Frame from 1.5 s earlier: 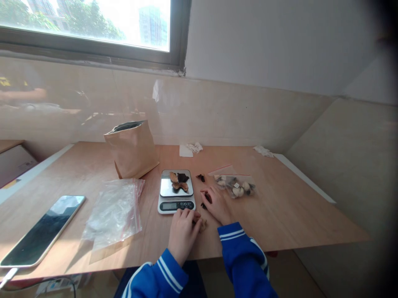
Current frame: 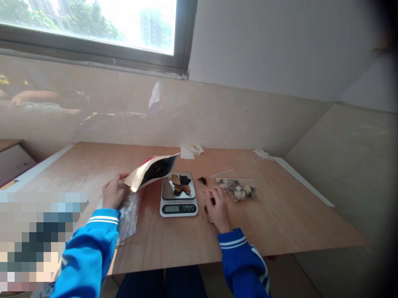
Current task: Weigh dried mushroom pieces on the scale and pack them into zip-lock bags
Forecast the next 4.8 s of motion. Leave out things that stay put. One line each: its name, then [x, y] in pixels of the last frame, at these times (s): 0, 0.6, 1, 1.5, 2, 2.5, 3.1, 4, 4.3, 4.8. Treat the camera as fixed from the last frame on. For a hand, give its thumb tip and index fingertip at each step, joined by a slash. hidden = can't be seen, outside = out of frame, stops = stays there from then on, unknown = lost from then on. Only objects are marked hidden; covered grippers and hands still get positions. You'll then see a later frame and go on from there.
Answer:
brown kraft paper pouch: [148, 171] [154, 183] [152, 185] [148, 177] [144, 159] [143, 158] [143, 159] [140, 155] [139, 155] [134, 152]
right hand: [208, 193]/[202, 194] [144, 190]/[143, 184] [138, 189]/[142, 182] [152, 194]/[141, 191] [171, 192]/[166, 186] [173, 186]/[166, 181] [201, 185]/[202, 180] [191, 183]/[193, 187] [206, 184]/[200, 188] [204, 206]/[203, 198]

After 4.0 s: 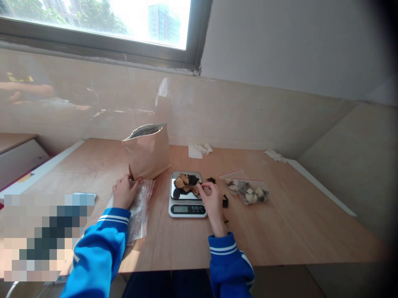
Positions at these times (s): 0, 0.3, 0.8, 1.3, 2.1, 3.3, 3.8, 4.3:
clear zip-lock bag with red seal: [137, 212] [137, 212] [137, 212] [137, 212] [126, 211] hidden hidden hidden
left hand: [140, 178]/[134, 179] [140, 178]/[134, 179] [137, 177]/[131, 178] [126, 176]/[117, 168] [144, 213]/[149, 196] unknown
right hand: [200, 183]/[202, 187] [217, 185]/[209, 188] [212, 207]/[211, 199] [218, 208]/[215, 199] [219, 205]/[218, 198] [197, 191]/[201, 183] [203, 191]/[200, 188] [189, 166]/[180, 160]

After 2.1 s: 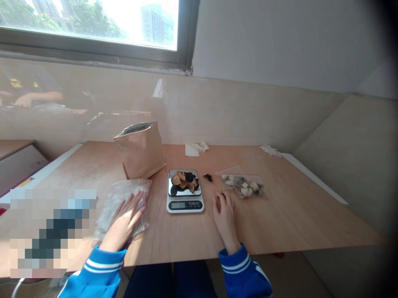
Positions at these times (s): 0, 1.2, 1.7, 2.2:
right hand: [215, 200]/[214, 194] [193, 188]/[197, 180] [199, 187]/[197, 184] [183, 163]/[175, 158]

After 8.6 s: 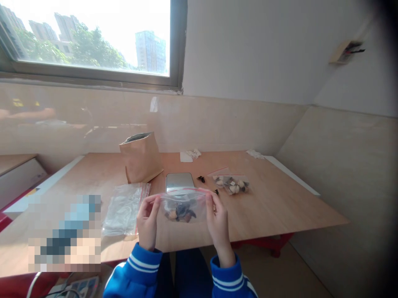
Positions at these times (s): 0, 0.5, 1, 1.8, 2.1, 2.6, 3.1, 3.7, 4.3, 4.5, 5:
clear zip-lock bag with red seal: [182, 209] [181, 208] [193, 210] [179, 211] [180, 211] [177, 213] [179, 214] [177, 211] stops
heap of dried mushroom pieces: [180, 214] [180, 212] [193, 211] [178, 215] [177, 214] [175, 218] [177, 218] [176, 214] stops
left hand: [161, 200]/[161, 199] [168, 200]/[168, 199] [151, 201]/[151, 200] [160, 201]/[159, 206] [163, 201]/[162, 202] [155, 204]/[156, 206] [157, 204]/[157, 206] [161, 206]/[160, 207] stops
right hand: [208, 196]/[199, 192] [195, 199]/[191, 199] [212, 194]/[209, 195] [205, 193]/[201, 195] [202, 196]/[198, 196] [199, 200]/[195, 202] [201, 199]/[198, 200] [197, 201]/[195, 202] [192, 201]/[191, 200] stops

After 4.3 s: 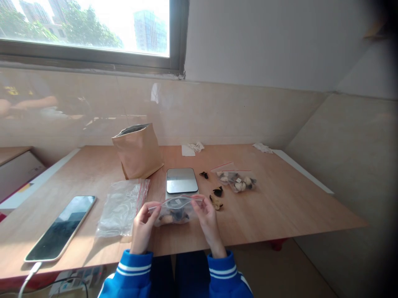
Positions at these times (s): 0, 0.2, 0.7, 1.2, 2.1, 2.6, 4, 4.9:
clear zip-lock bag with red seal: [176, 211] [175, 212] [176, 211] [177, 214] [178, 218] [176, 219] [178, 217] [245, 202]
heap of dried mushroom pieces: [175, 216] [175, 215] [176, 215] [177, 216] [178, 220] [178, 221] [178, 221] [244, 208]
left hand: [160, 207]/[159, 206] [159, 208]/[159, 206] [162, 208]/[160, 204] [164, 210]/[163, 208] [168, 212]/[169, 212] [170, 215]/[172, 214] [173, 211]/[172, 210] [175, 195]/[188, 202]
right hand: [193, 202]/[192, 199] [194, 200]/[191, 201] [192, 202]/[189, 199] [190, 204]/[188, 205] [188, 209]/[186, 209] [182, 215]/[181, 213] [182, 208]/[177, 210] [274, 178]/[255, 188]

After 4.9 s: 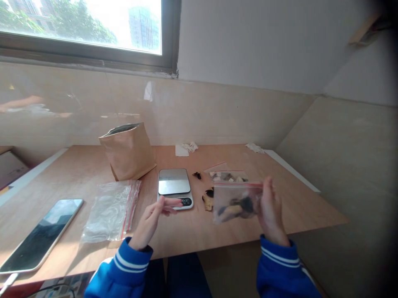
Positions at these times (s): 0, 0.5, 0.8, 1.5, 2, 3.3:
clear zip-lock bag with red seal: [237, 203] [240, 197] [243, 195] stops
heap of dried mushroom pieces: [236, 209] [237, 199] [244, 198] stops
tan dried mushroom piece: [208, 203] [208, 203] [208, 203] [208, 194] [174, 182] [186, 182]
dark dried mushroom piece: [210, 193] [210, 193] [210, 193] [206, 192] [172, 181] [178, 179]
left hand: [166, 197]/[180, 204] [117, 183]/[103, 176] [127, 176]/[100, 165] [132, 178]/[126, 176] [131, 178]/[127, 177] [131, 178]/[127, 179]
right hand: [265, 179]/[247, 189] [238, 187]/[244, 179] [218, 191]/[220, 179] [206, 193]/[204, 191] [172, 182]/[170, 175] [199, 182]/[196, 178]

